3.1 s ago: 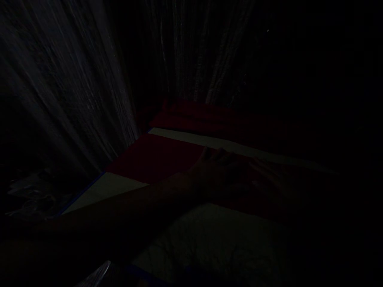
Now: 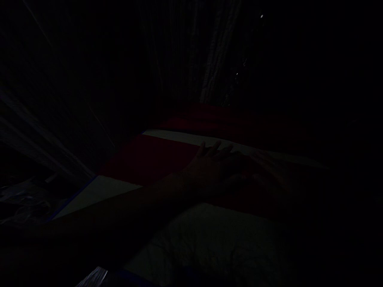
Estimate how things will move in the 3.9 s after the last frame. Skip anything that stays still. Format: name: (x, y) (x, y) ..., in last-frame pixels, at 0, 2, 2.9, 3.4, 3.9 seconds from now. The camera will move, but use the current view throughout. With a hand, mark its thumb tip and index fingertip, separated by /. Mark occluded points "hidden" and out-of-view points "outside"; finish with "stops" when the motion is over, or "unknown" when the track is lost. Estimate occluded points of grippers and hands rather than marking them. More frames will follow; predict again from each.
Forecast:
left hand: (248, 182)/(244, 157) (243, 184)/(237, 160) stops

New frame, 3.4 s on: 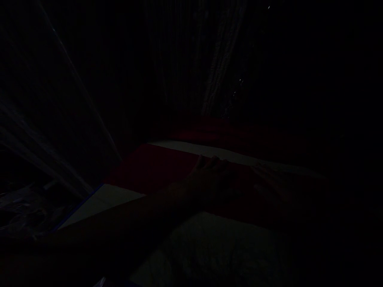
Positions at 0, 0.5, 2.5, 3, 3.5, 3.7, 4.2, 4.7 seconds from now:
right hand: (257, 186)/(251, 169) (248, 188)/(244, 169) unknown

